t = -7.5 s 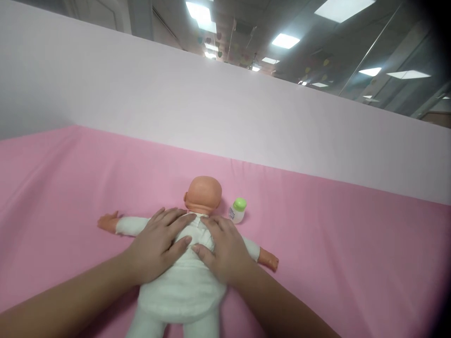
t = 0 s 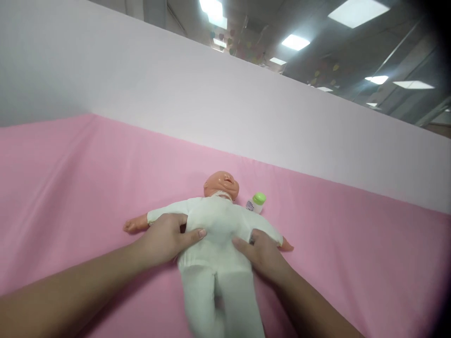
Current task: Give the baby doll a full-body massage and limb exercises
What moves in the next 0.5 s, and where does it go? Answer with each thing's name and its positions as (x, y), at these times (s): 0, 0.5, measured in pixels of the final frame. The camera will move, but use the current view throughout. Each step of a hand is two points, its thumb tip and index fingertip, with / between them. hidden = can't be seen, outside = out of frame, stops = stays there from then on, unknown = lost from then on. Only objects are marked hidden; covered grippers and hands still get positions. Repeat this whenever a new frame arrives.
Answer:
baby doll in white bodysuit: (218, 238) (215, 228)
left hand: (206, 230)/(194, 237) (201, 217)/(181, 228)
right hand: (234, 236)/(236, 243) (236, 227)/(252, 244)

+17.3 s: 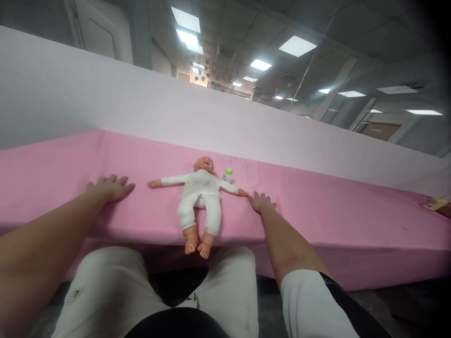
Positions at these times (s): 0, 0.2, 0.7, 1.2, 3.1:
right hand: (248, 195)/(255, 191) (250, 193)/(256, 190) (254, 190)/(262, 188) (255, 191)/(263, 189) (210, 251)/(220, 222)

